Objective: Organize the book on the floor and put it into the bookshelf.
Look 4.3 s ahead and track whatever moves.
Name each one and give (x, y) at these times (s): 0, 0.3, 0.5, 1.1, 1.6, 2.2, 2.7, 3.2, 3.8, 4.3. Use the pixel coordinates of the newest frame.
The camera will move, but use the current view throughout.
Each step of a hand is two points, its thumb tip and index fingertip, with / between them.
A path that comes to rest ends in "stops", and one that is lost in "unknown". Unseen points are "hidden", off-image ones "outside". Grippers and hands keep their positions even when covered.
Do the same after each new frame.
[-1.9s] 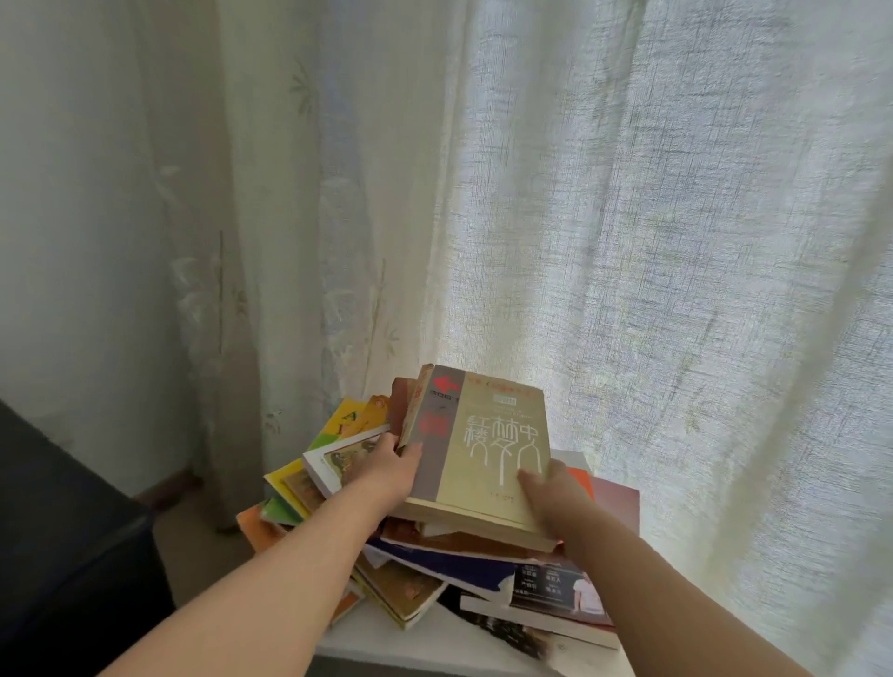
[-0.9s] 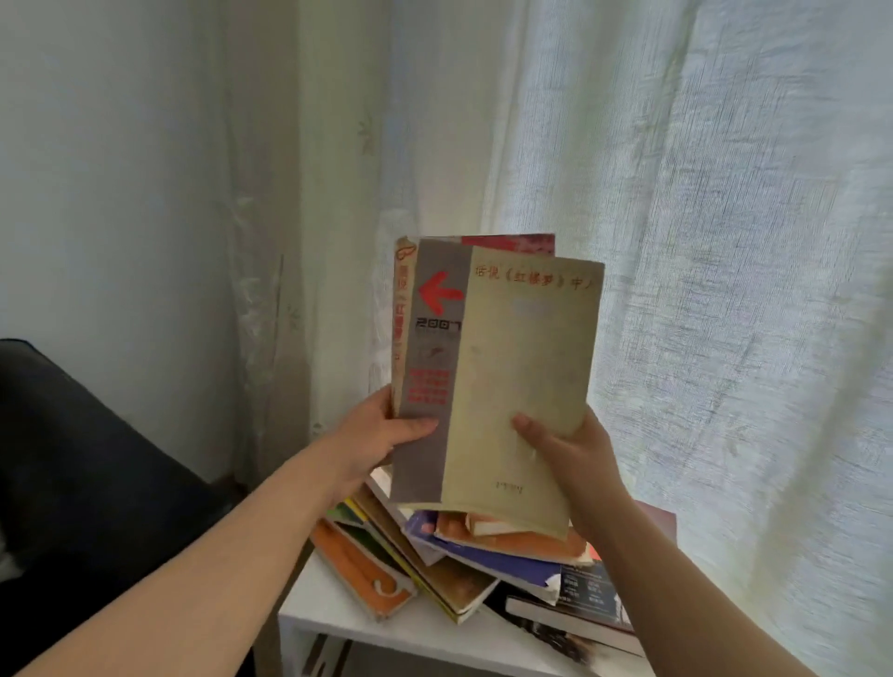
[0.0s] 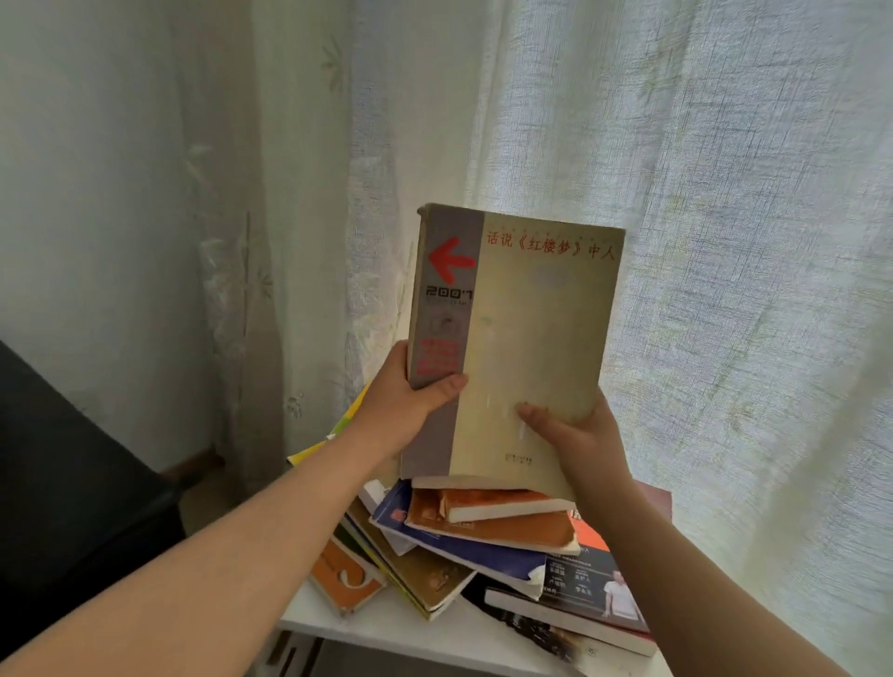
beige book with red arrow, bunched with a red book: (509, 352) (423, 422) (330, 538) outside outside outside outside outside stops
left hand: (464, 370)/(442, 347) (386, 420)/(378, 395) (281, 581)/(300, 521) outside outside outside outside (303, 567)/(310, 571) (421, 471)/(429, 466) (453, 452)/(443, 450)
right hand: (518, 404)/(543, 375) (462, 451)/(478, 412) (379, 596)/(398, 525) outside outside outside outside (333, 584)/(326, 591) (427, 479)/(450, 427) (468, 465)/(469, 441)

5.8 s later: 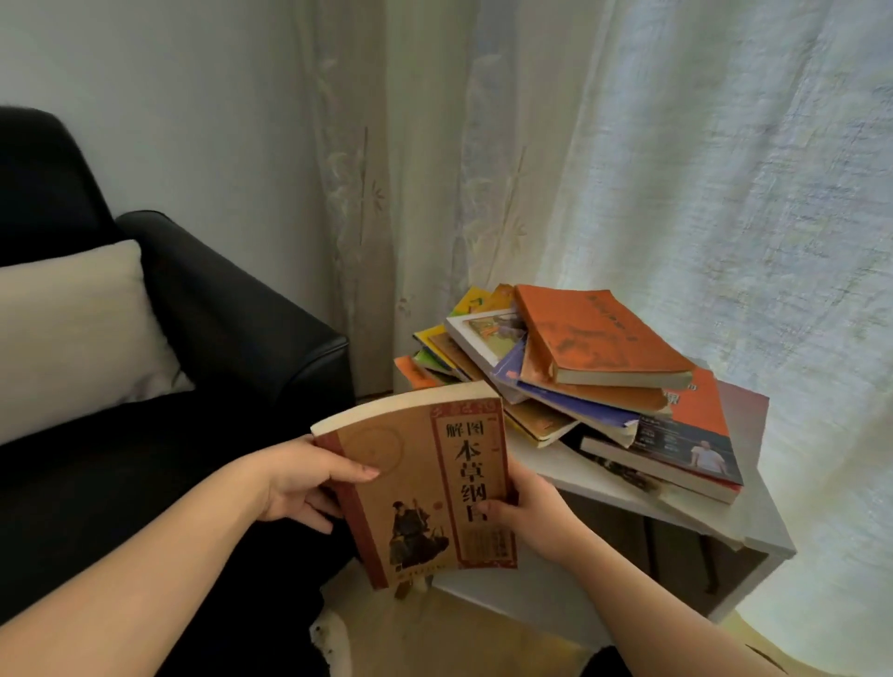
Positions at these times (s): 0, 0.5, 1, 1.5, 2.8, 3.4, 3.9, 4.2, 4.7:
brown illustrated book with red spine: (426, 489) (455, 580) (447, 515) (439, 516) (449, 519) stops
orange poetry book: (600, 335) (600, 335) (600, 335) (600, 335) (600, 335) (597, 334) (595, 333) (593, 334) (550, 341)
left hand: (380, 480)/(377, 459) (439, 563)/(420, 541) (454, 500)/(447, 507) (433, 519)/(429, 531) (440, 432)/(438, 420) (533, 361)/(537, 356) (529, 356)/(532, 354) (541, 308)/(542, 339) (544, 326)/(531, 313)
right hand: (477, 500)/(469, 466) (519, 542)/(526, 516) (514, 545)/(528, 512) (514, 543)/(520, 520) (499, 478)/(489, 473) (538, 364)/(573, 330) (565, 347)/(574, 339) (584, 359)/(600, 380) (605, 361)/(609, 358)

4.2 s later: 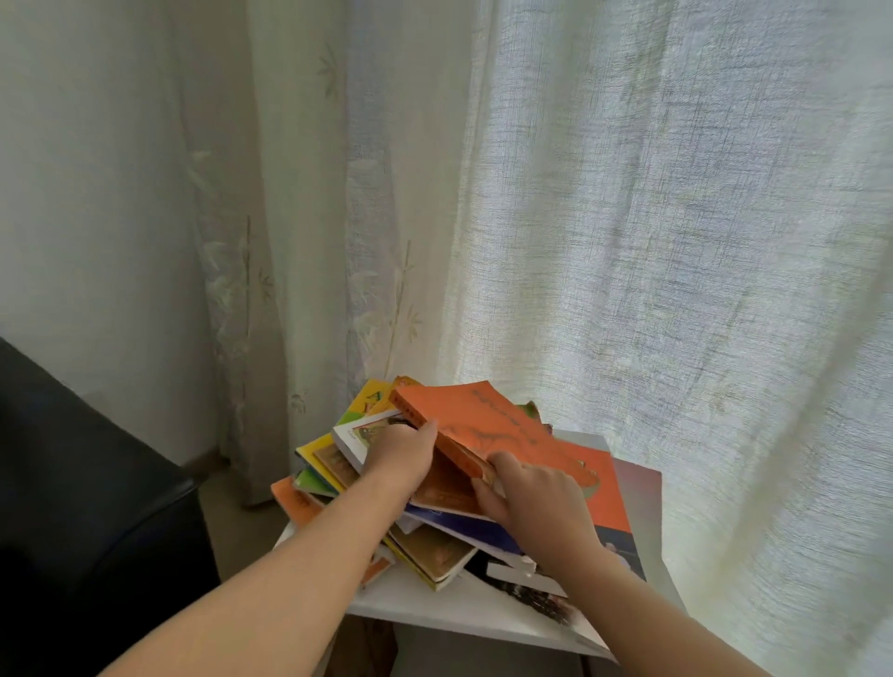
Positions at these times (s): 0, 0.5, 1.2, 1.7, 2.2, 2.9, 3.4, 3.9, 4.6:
orange poetry book: (488, 436) (446, 449) (390, 561) outside outside outside outside outside outside
left hand: (430, 416)/(435, 450) (433, 440)/(420, 423) (305, 664)/(350, 527) outside outside outside outside outside/(592, 665) (435, 459)/(445, 457)
right hand: (475, 479)/(495, 498) (497, 479)/(504, 468) (434, 613)/(434, 545) outside outside outside outside outside (558, 488)/(542, 479)

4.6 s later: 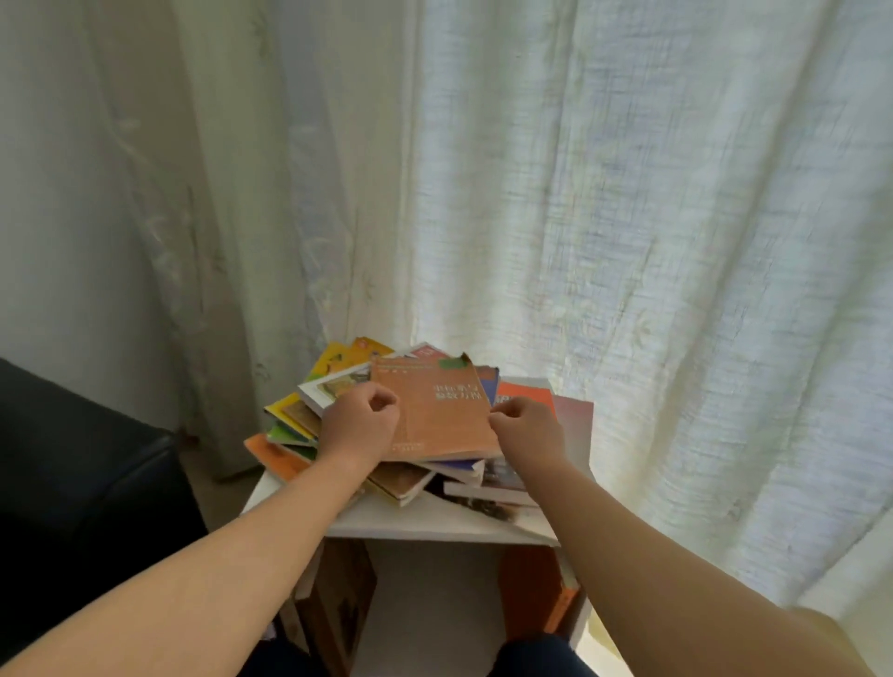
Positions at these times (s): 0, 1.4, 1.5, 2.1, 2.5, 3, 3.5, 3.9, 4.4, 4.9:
brown math textbook bunched with a purple book: (433, 409) (451, 353) (449, 321) (452, 351) (476, 457) (438, 622) (426, 642) (468, 582) (497, 614) (500, 609)
left hand: (391, 397)/(400, 396) (409, 368)/(399, 350) (402, 357)/(390, 335) (402, 354)/(399, 338) (424, 481)/(434, 448) outside/(380, 655) (375, 660)/(373, 660) (466, 595)/(458, 594) (523, 607)/(508, 574) (509, 612)/(501, 554)
right hand: (496, 412)/(484, 408) (476, 382)/(486, 375) (471, 375)/(481, 359) (466, 381)/(471, 361) (516, 487)/(506, 455) (496, 654)/(471, 629) (519, 656)/(511, 654) (544, 642)/(539, 652) (572, 651)/(567, 657) (557, 643)/(553, 648)

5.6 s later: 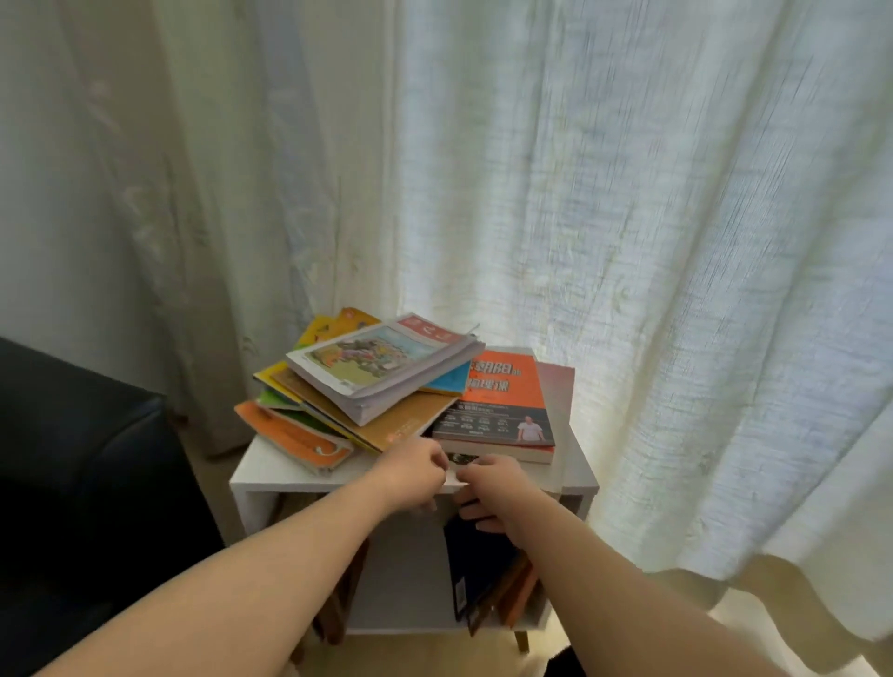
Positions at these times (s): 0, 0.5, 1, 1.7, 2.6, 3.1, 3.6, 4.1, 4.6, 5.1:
white magazines with cartoon cover: (380, 360) (385, 350) (381, 345) (415, 367) (505, 361) (508, 358) (509, 365) (527, 332) stops
light blue and yellow English textbook 9: (446, 378) (446, 378) (446, 378) (446, 378) (446, 378) (389, 342) (370, 272) (497, 320) (495, 360) (490, 363)
tan math textbook bunched with a yellow-blue book: (384, 419) (384, 419) (384, 419) (384, 419) (384, 419) (384, 419) (384, 419) (384, 419) (384, 419) (363, 389)
left hand: (437, 465)/(451, 459) (395, 396)/(386, 359) (377, 353)/(375, 355) (381, 375)/(344, 367) (448, 386)/(459, 379) (392, 347)/(385, 349) (322, 253)/(343, 249) (462, 327)/(468, 328) (395, 368)/(388, 364) (317, 379)/(298, 390)
right hand: (454, 471)/(452, 469) (457, 386)/(459, 374) (461, 406)/(462, 403) (472, 381)/(460, 381) (468, 344)/(483, 353) (451, 381)/(472, 369) (457, 379)/(470, 372) (588, 360)/(569, 363) (455, 380)/(458, 364) (422, 401)/(425, 363)

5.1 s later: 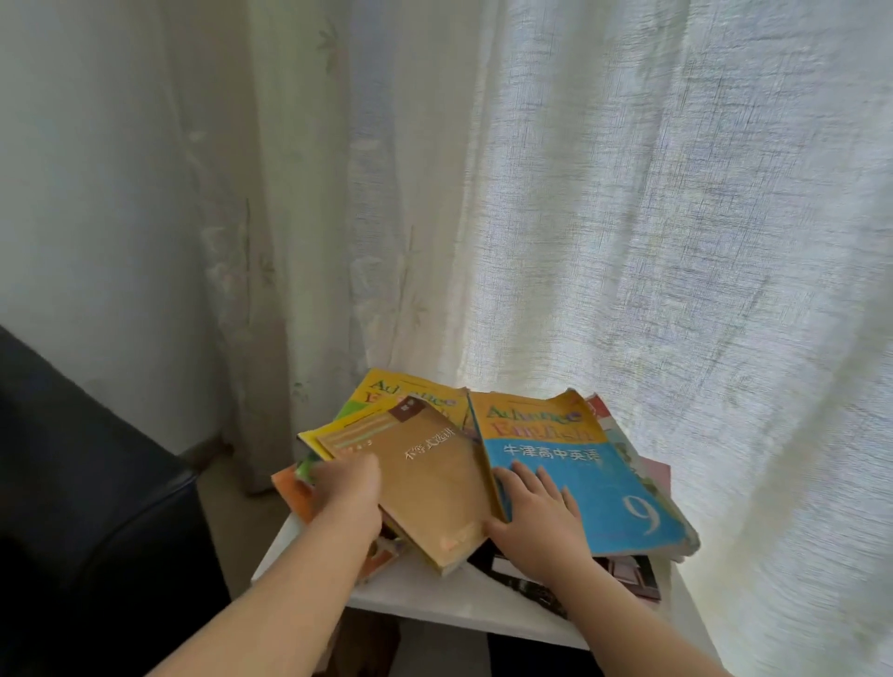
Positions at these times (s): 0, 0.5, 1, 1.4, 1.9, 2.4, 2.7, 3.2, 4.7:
light blue and yellow English textbook 9: (572, 472) (572, 472) (567, 488) (597, 519) (561, 584) (553, 372) (567, 369) (593, 398) outside
tan math textbook bunched with a yellow-blue book: (416, 477) (458, 411) (594, 341) (559, 467) (572, 488) (624, 404) (614, 382) (637, 415) outside
left hand: (365, 457)/(343, 464) (449, 406)/(435, 397) (496, 355)/(501, 349) (480, 457)/(459, 445) (501, 468)/(488, 459) (499, 375)/(484, 367) (517, 369)/(504, 348) (527, 414)/(518, 397) outside
right hand: (486, 506)/(491, 452) (491, 495)/(503, 452) (614, 506)/(628, 485) (603, 525)/(613, 512) (619, 470)/(605, 481) (610, 423)/(633, 402) (602, 399)/(622, 376) (592, 451)/(605, 428) outside

